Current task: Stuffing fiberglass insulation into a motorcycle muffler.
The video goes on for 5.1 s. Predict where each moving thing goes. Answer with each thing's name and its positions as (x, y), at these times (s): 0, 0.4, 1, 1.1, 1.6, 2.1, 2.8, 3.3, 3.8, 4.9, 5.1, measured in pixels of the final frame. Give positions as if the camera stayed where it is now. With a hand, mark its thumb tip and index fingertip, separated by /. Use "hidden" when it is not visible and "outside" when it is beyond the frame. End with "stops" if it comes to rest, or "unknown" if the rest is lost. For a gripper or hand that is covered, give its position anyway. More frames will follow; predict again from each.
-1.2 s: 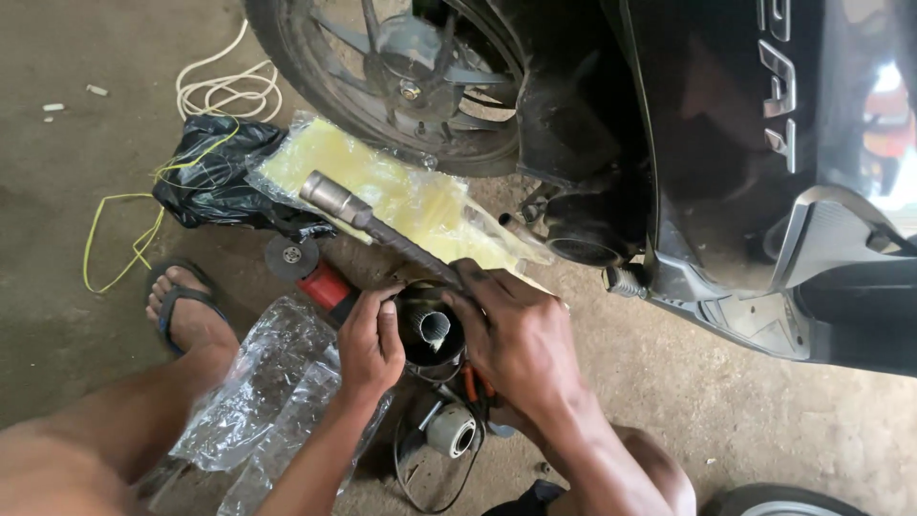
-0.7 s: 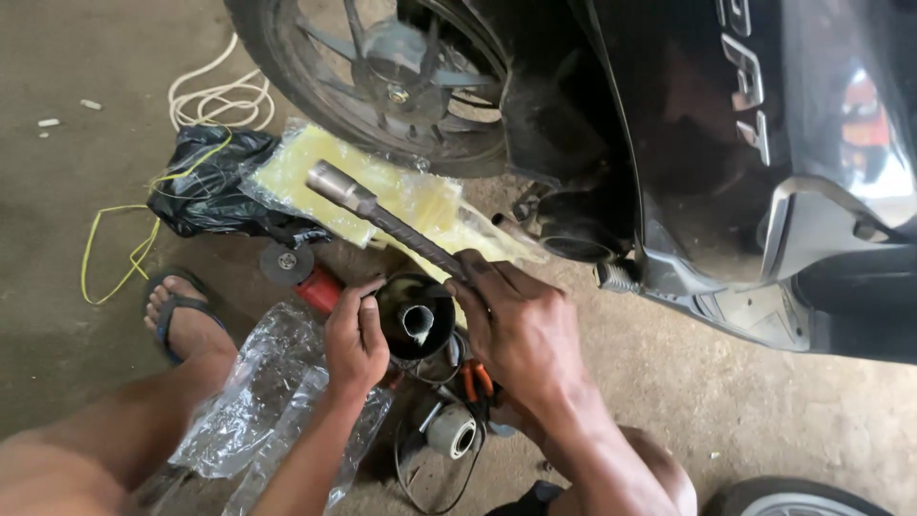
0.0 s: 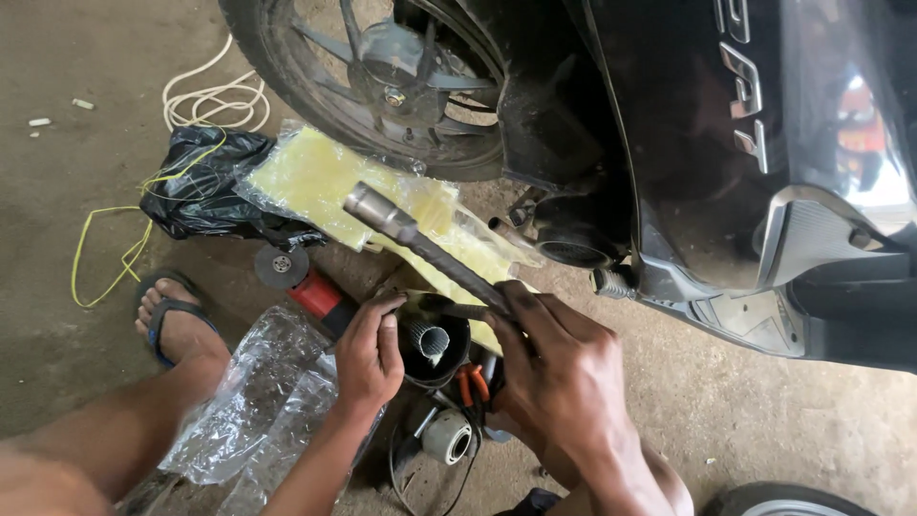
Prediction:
metal T-handle socket wrench: (449, 265) (438, 271) (397, 275) (367, 290) (413, 272) (431, 263) (420, 275) (387, 336) (348, 329) (396, 249) (404, 248)
black cylindrical muffler canister: (428, 341) (420, 334) (430, 347) (424, 354) (433, 338) (437, 342) (426, 337) (411, 323) (424, 320) (411, 328) (415, 326)
left hand: (391, 322)/(402, 300) (377, 312)/(389, 295) (394, 322)/(404, 304) (397, 325)/(405, 312) (392, 314)/(403, 297) (395, 312)/(416, 300) (387, 316)/(398, 295) (366, 325)/(376, 295) (381, 324)/(392, 301) (363, 309)/(381, 292) (366, 307)/(386, 289)
right hand: (498, 317)/(507, 290) (481, 315)/(486, 294) (458, 320)/(461, 294) (432, 317)/(433, 292) (477, 307)/(480, 282) (478, 301)/(483, 282) (469, 329)/(475, 304) (449, 380)/(453, 345) (417, 372)/(410, 337) (456, 304)/(460, 280) (447, 291)/(450, 271)

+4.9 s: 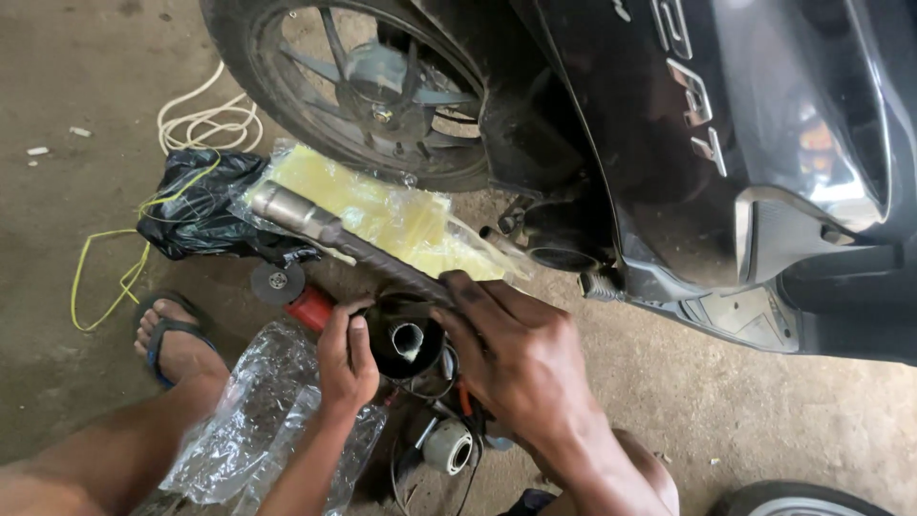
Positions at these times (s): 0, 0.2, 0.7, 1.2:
metal T-handle socket wrench: (380, 259) (389, 258) (387, 258) (400, 264)
left hand: (356, 319)/(374, 303) (359, 318)/(379, 299) (370, 320)/(389, 302) (375, 319)/(394, 303)

